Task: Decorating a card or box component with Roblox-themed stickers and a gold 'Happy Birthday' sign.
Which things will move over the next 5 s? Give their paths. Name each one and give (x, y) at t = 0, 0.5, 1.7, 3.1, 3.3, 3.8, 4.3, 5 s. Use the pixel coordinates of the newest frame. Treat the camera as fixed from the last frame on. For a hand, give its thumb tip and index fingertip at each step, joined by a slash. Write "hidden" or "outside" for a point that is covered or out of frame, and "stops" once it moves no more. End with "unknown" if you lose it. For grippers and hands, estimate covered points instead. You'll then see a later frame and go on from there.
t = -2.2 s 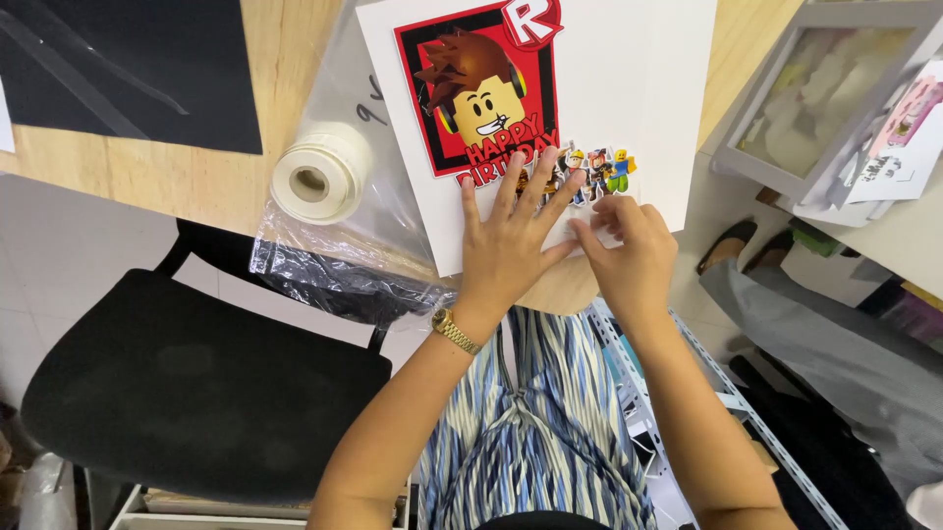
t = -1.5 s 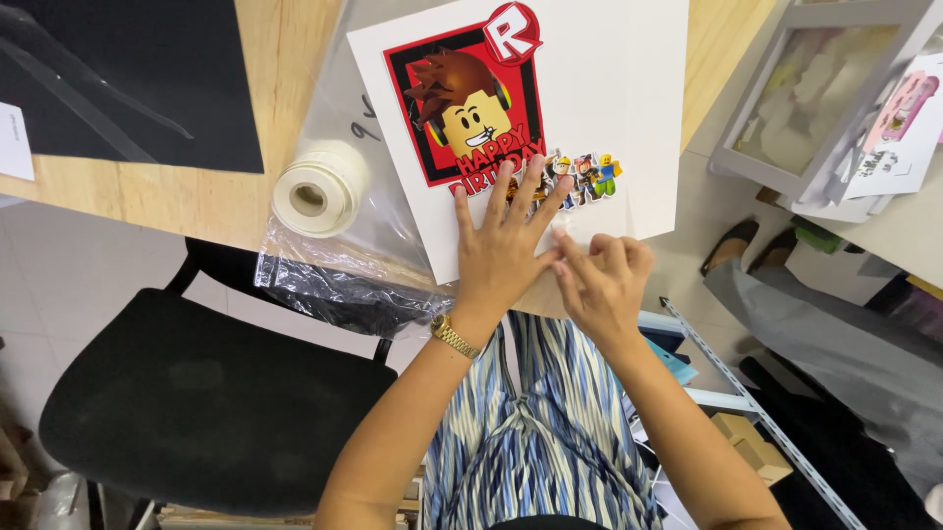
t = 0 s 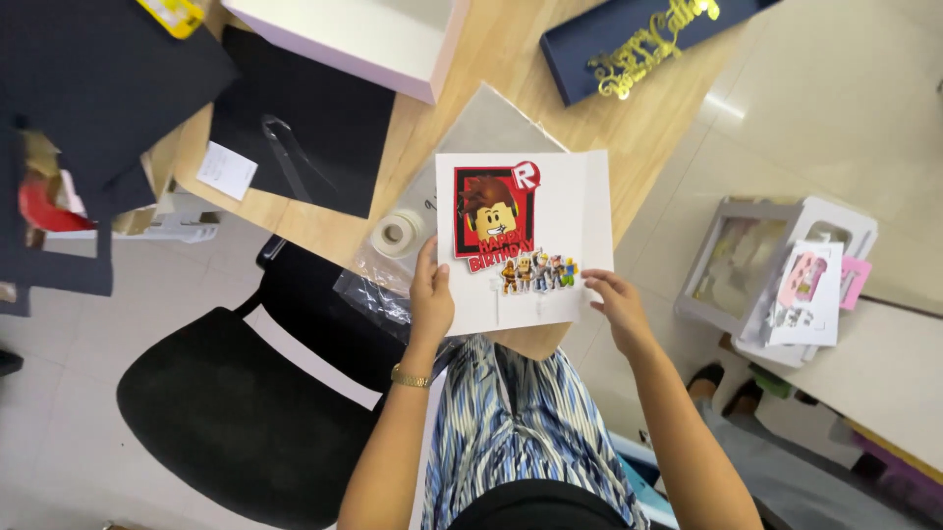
white card with Roblox birthday toppers: (514, 243) (612, 299) (755, 282) (641, 173) (630, 170) (627, 202) (662, 309) (650, 389)
clear plastic sleeve: hidden hidden hidden hidden hidden (570, 244) (553, 269) (526, 309)
left hand: (444, 269)/(435, 235) (526, 270)/(553, 239) (479, 346)/(501, 335) (511, 350)/(507, 354) (516, 355)/(513, 351) (512, 355)/(508, 326) (491, 356)/(494, 333) (501, 376)/(522, 370)
right hand: (590, 277)/(583, 271) (709, 307)/(678, 291) (774, 363)/(786, 334) (686, 236)/(686, 215) (677, 237)/(679, 212) (665, 278)/(668, 257) (680, 389)/(684, 370) (666, 486)/(672, 460)

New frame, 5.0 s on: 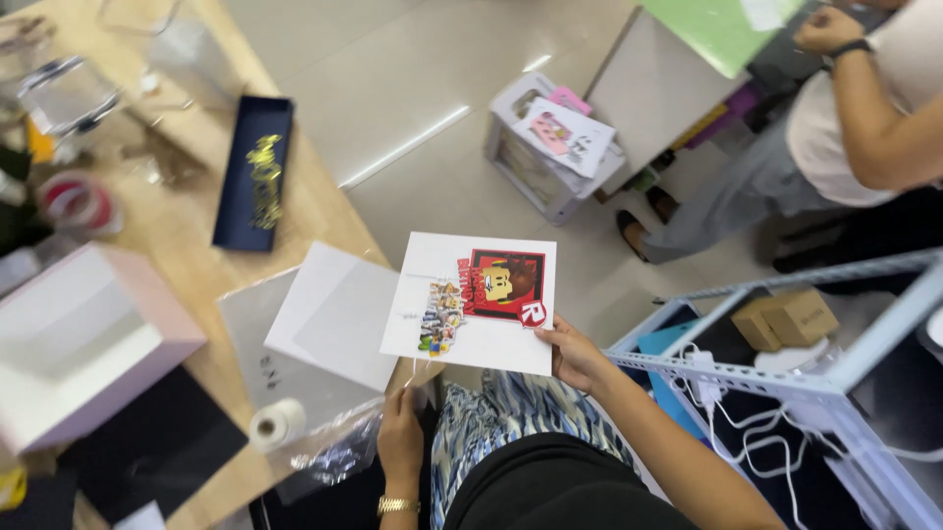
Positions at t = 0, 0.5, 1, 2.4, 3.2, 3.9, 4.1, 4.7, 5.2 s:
white card with Roblox birthday toppers: (471, 302) (332, 265) (445, 329) (482, 381) (487, 342) (494, 338) (493, 338) (494, 334) (490, 345)
clear plastic sleeve: (361, 361) hidden hidden (340, 327) (350, 336) (359, 338) (361, 338) (359, 334) (366, 338)
left hand: (406, 409)/(410, 390) (393, 425)/(380, 394) (388, 368)/(378, 356) (384, 370)/(367, 340) (388, 388)/(379, 364) (406, 391)/(399, 377) (415, 388)/(403, 376) (400, 385)/(396, 377) (405, 378)/(405, 376)
right hand: (535, 331)/(530, 314) (376, 276)/(371, 259) (507, 340)/(491, 306) (547, 386)/(533, 352) (541, 364)/(539, 335) (542, 355)/(544, 332) (541, 355)/(545, 331) (536, 359)/(541, 335) (532, 371)/(534, 348)

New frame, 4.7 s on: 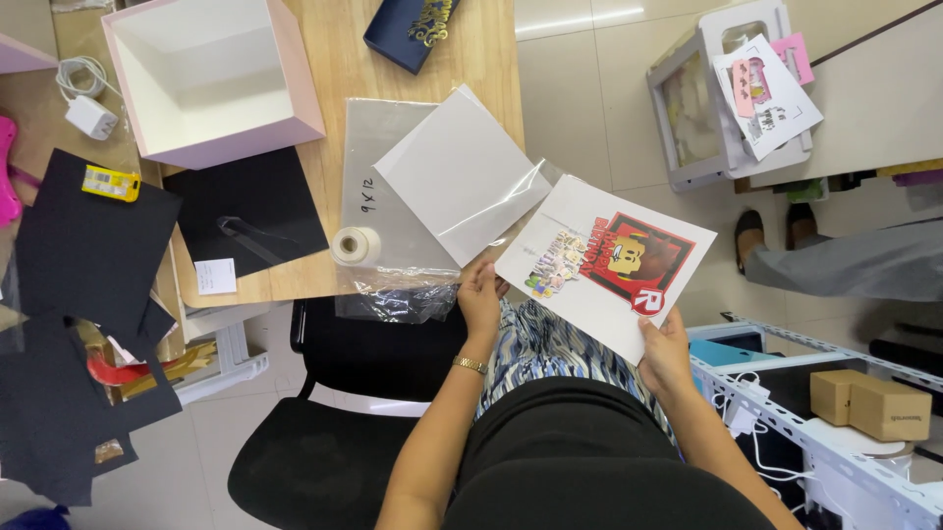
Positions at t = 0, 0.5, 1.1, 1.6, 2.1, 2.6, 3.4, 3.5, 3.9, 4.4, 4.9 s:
white card with Roblox birthday toppers: (606, 266) (595, 275) (599, 258) (589, 254) (588, 252) (570, 256) (548, 248) (544, 246) (522, 235) (523, 228) (507, 226)
clear plastic sleeve: (474, 199) (475, 206) (482, 190) (477, 195) (475, 194) (478, 202) (496, 214) (500, 215) (507, 221) (517, 223) (509, 232)
left hand: (491, 267)/(489, 257) (494, 262)/(492, 260) (496, 259)/(502, 261) (485, 256)/(487, 251) (502, 256)/(503, 255) (499, 249)/(482, 251) (510, 255)/(501, 256) (517, 257)/(503, 259) (519, 261)/(506, 265) (531, 270)/(519, 275) (534, 287)/(526, 287)
right hand: (638, 313)/(652, 292) (627, 321)/(638, 301) (628, 312)/(644, 291) (619, 309)/(633, 287) (617, 305)/(631, 284) (605, 313)/(616, 292) (585, 299)/(594, 283) (575, 296)/(586, 277) (567, 283)/(561, 263) (564, 282)/(564, 274) (538, 281)/(547, 281)

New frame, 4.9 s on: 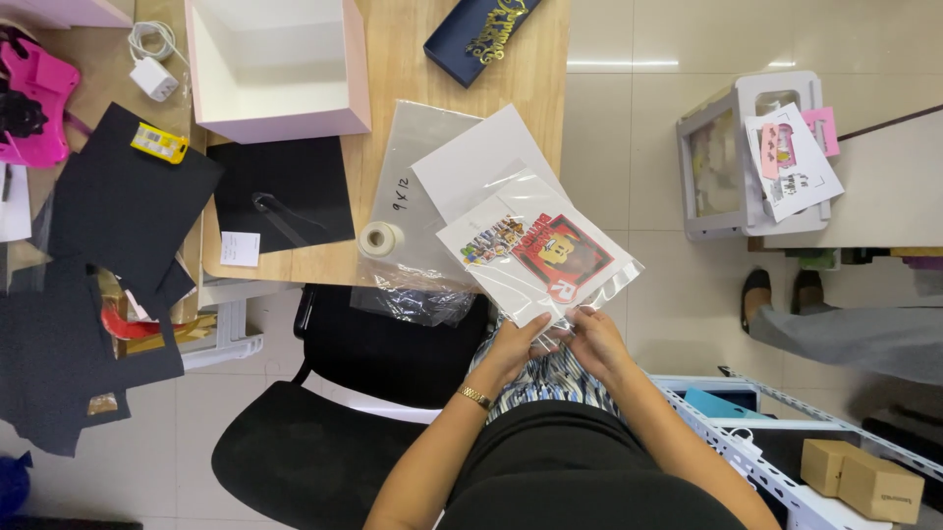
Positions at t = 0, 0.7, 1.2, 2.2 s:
white card with Roblox birthday toppers: (536, 247) (514, 224) (401, 229) (526, 201)
clear plastic sleeve: (538, 253) (519, 233) (406, 239) (527, 204)
left hand: (555, 311)/(544, 309) (524, 289)/(502, 265) (474, 260)/(499, 246) (607, 256)/(605, 227)
right hand: (559, 305)/(568, 306) (548, 271)/(561, 254) (479, 296)/(478, 290) (834, 383)/(826, 370)

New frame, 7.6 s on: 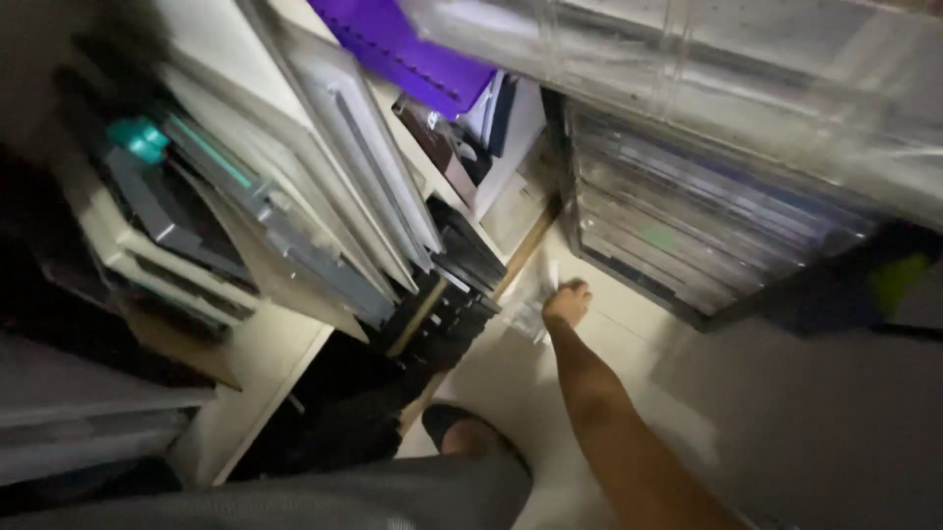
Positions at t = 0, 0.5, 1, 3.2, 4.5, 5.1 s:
clear plastic sleeve: (533, 306) (573, 397) hidden outside outside outside
right hand: (547, 299)/(558, 293) (568, 393)/(581, 377) unknown

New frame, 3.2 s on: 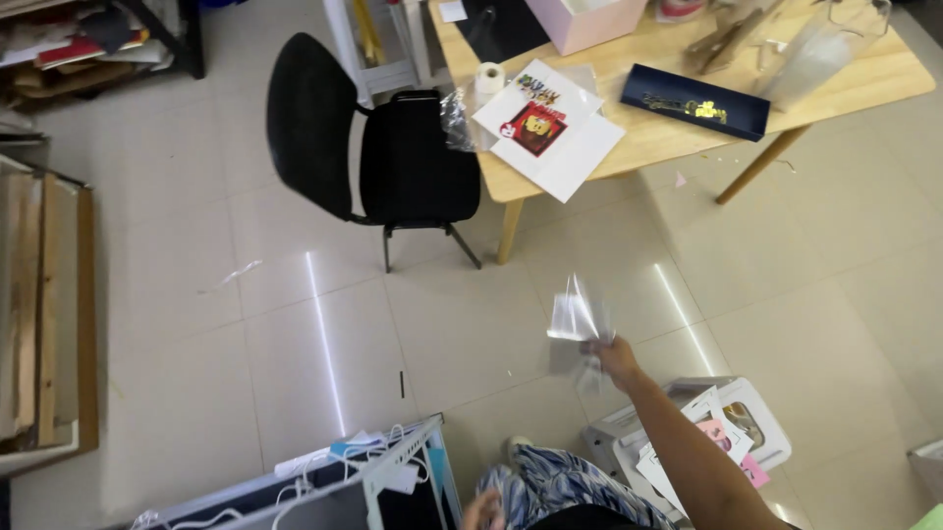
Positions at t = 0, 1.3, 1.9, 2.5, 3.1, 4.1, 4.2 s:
clear plastic sleeve: (579, 327) (614, 80) (610, 73) (593, 87) (587, 76) stops
gold Happy Birthday sign: (666, 105) (666, 105) (666, 105) (653, 109) (683, 115) (545, 173) (540, 174)
left hand: (493, 505)/(499, 485) (538, 125)/(541, 125) (602, 79)/(595, 79) (542, 92)/(535, 90) (539, 121)/(539, 88) (499, 128)/(511, 126) (500, 127)/(510, 125)
right hand: (585, 345)/(584, 340) (628, 81)/(632, 71) (630, 101)/(634, 106) (674, 107)/(688, 105) (678, 133)/(682, 129) (529, 177)/(544, 178) (525, 178)/(539, 180)

